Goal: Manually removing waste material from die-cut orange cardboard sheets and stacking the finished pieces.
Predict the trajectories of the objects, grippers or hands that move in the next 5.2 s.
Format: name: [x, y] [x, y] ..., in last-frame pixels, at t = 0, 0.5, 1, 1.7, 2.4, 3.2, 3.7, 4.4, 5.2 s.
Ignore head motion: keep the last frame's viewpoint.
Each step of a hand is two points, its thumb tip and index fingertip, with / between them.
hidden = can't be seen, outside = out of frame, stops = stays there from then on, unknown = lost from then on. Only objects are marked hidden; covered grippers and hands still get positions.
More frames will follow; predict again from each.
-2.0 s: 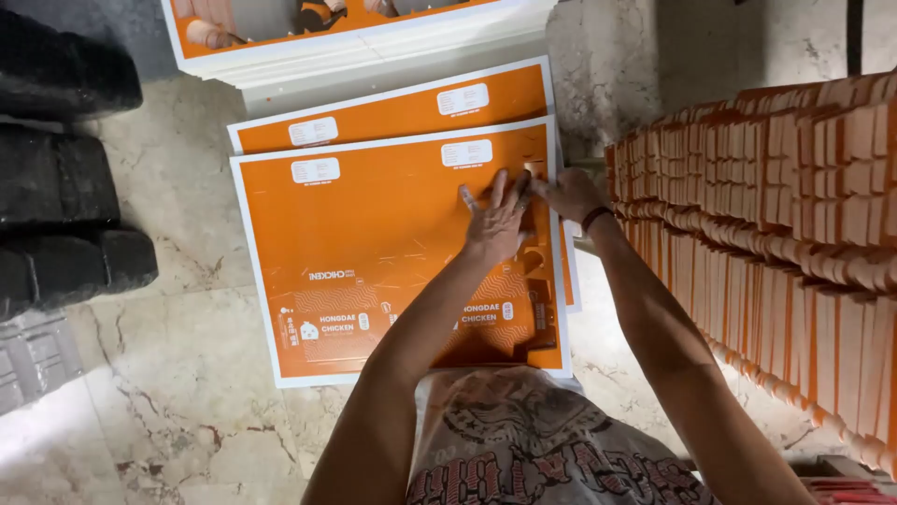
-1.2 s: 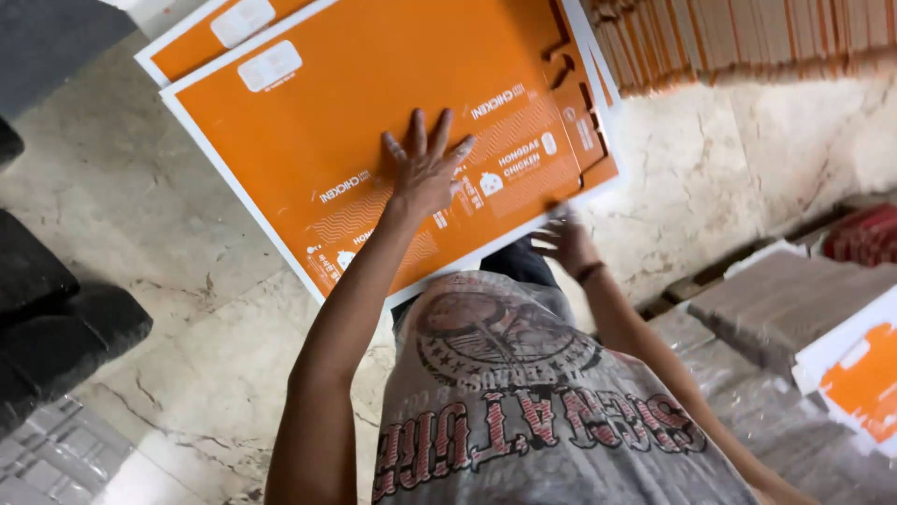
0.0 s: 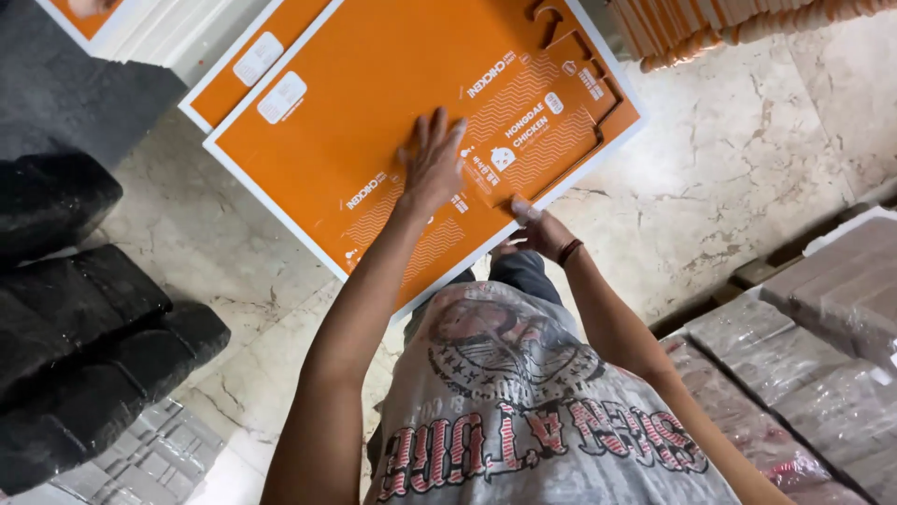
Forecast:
bunch of orange die-cut sheets with white borders: [425, 112] [418, 110] [419, 117] [417, 116] [412, 118] [422, 137] [422, 141] [383, 153] [419, 130]
left hand: [457, 163]/[463, 121] [439, 254]/[432, 184] [442, 246]/[435, 181] [428, 230]/[439, 171] [457, 215]/[448, 138] [395, 286]/[371, 219] [373, 257]/[376, 209] [335, 248]/[370, 198] [336, 265]/[353, 260]
right hand: [510, 199]/[502, 211] [461, 262]/[464, 267] [451, 251]/[465, 272] [455, 232]/[462, 240] [474, 209]/[480, 217] [474, 233]/[481, 258] [393, 297]/[400, 311] [342, 311]/[356, 344] [377, 252]/[400, 273]

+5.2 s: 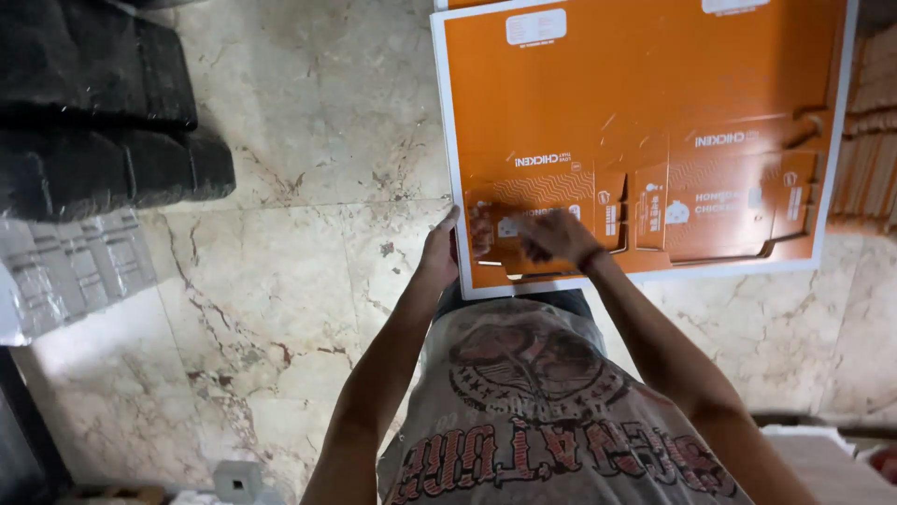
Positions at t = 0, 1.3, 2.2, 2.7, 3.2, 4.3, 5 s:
bunch of orange die-cut sheets with white borders: [638, 140] [611, 115] [625, 134] [602, 140] [616, 140] [644, 101] [625, 127]
left hand: [463, 204]/[467, 208] [476, 166]/[482, 193] [481, 260]/[493, 257] [510, 255]/[526, 246] [556, 200]/[537, 151] [614, 141]/[583, 68] [609, 172]/[595, 185]
right hand: [520, 219]/[522, 249] [466, 177]/[484, 178] [599, 180]/[610, 186] [633, 179]/[625, 220] [612, 196]/[628, 213] [665, 134]/[654, 174] [638, 175]/[631, 191]

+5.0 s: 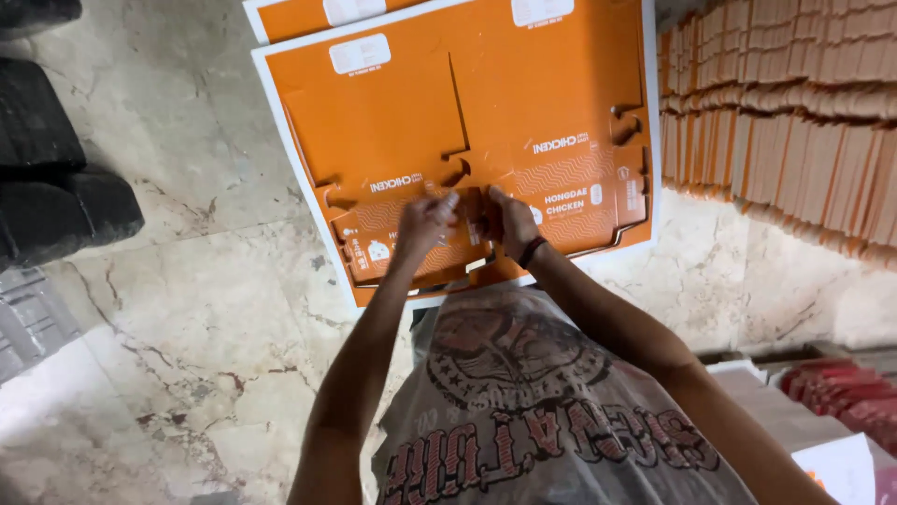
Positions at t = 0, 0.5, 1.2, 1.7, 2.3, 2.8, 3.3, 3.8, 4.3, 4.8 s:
bunch of orange die-cut sheets with white borders: [467, 147] [473, 142] [470, 137] [472, 148] [473, 153] [473, 165] [495, 213] [590, 273] [636, 194] [448, 158]
left hand: [454, 195]/[450, 205] [487, 189]/[486, 209] [470, 159]/[500, 183] [464, 156]/[500, 185] [436, 76]/[420, 48] [489, 28]/[465, 9] [532, 125]/[508, 65] [594, 295]/[557, 280] [416, 280]/[419, 273] [409, 307]/[423, 308]
right hand: [490, 189]/[489, 204] [500, 173]/[514, 193] [496, 160]/[516, 169] [494, 157]/[504, 163] [529, 254]/[542, 298] [530, 245]/[520, 242] [538, 278]/[525, 273] [610, 321]/[604, 295] outside [487, 115]/[506, 48]

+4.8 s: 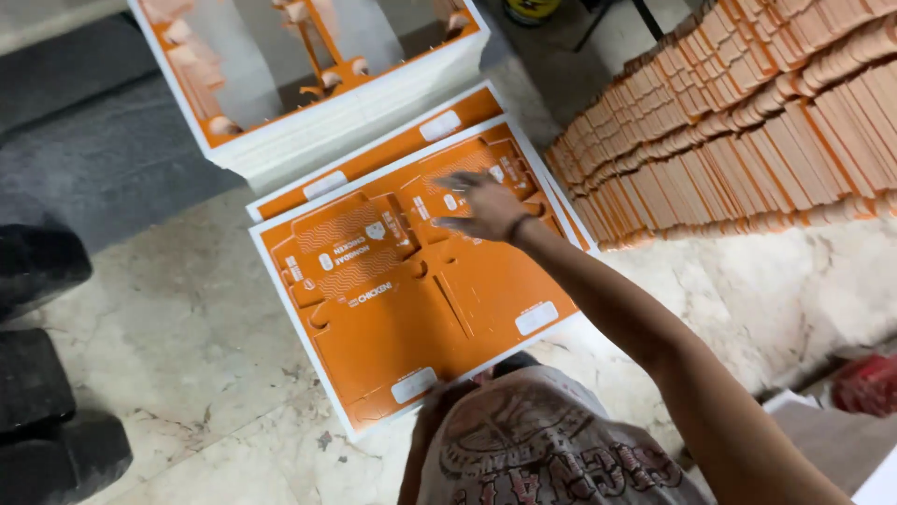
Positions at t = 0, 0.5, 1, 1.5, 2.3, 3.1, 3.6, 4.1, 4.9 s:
bunch of orange die-cut sheets with white borders: [421, 267] [427, 264] [427, 248] [426, 248] [421, 248] [432, 244] [436, 243] [436, 246] [432, 252]
left hand: [426, 414]/[440, 410] [367, 424]/[344, 417] [434, 305]/[405, 293] [566, 256]/[525, 214] [563, 271]/[546, 223] [545, 283]/[527, 230] [560, 259]/[529, 220] [540, 278]/[522, 237] [488, 301]/[522, 261]
right hand: [438, 224]/[436, 182] [586, 268]/[592, 263] [576, 273]/[581, 254] [581, 266]/[583, 261] [577, 263]/[585, 262] [583, 263]/[598, 282] [582, 323]/[587, 314] [587, 279]/[600, 292] [507, 315]/[499, 334]

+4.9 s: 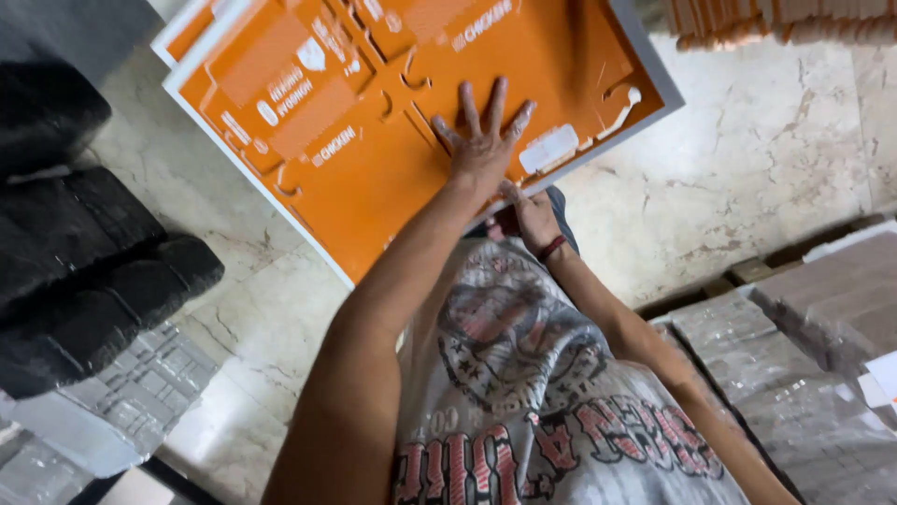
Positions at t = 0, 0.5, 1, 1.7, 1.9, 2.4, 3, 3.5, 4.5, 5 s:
bunch of orange die-cut sheets with white borders: [402, 95] [400, 84] [372, 76] [369, 83] [360, 85] [405, 55] stops
bunch of orange cardboard box blanks: hidden hidden [497, 28] [560, 20] [589, 5] outside [473, 73] [503, 84] hidden hidden
left hand: [479, 163]/[530, 103] [506, 146]/[523, 97] [596, 159]/[588, 137] [550, 201]/[541, 190] [554, 195]/[548, 185] outside [313, 113]/[284, 63] [356, 132]/[289, 46] unknown
right hand: [501, 184]/[492, 205] [498, 190]/[499, 199] [673, 133]/[644, 120] [619, 79]/[617, 109] [689, 49]/[676, 66] outside [693, 85]/[701, 61] [666, 114]/[760, 24] outside unknown

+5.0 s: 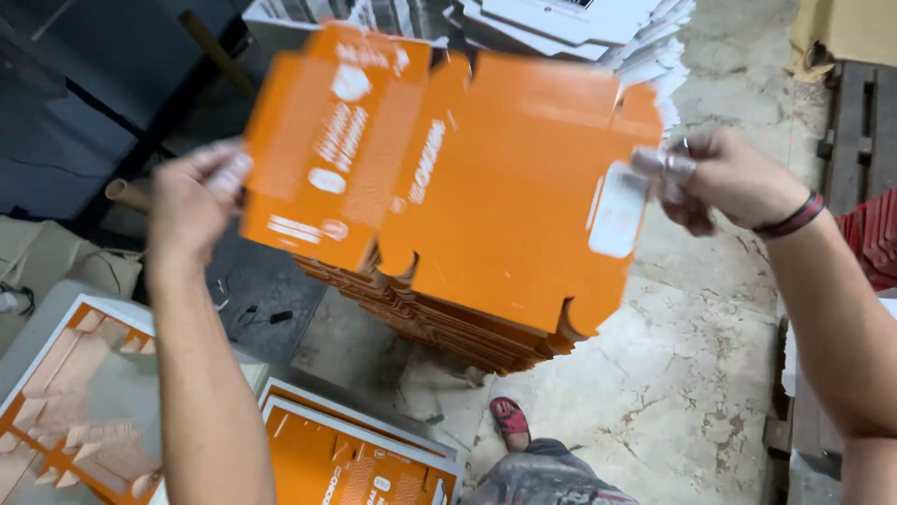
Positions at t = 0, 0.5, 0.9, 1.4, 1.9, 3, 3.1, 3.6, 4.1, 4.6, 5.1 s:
bunch of orange die-cut sheets with white borders: [350, 470] [350, 470] [350, 470] [350, 470] outside outside outside [341, 502] [338, 501] [347, 501] outside
bunch of orange cardboard box blanks: [448, 182] [467, 215] [482, 191] hidden hidden hidden hidden hidden hidden hidden hidden
left hand: [245, 159]/[239, 142] [262, 210]/[259, 182] [291, 184]/[281, 164] outside outside outside outside outside outside outside outside
right hand: [674, 163]/[661, 184] [647, 141]/[613, 143] [667, 118]/[628, 113] [658, 304]/[646, 285] outside outside outside outside outside outside outside

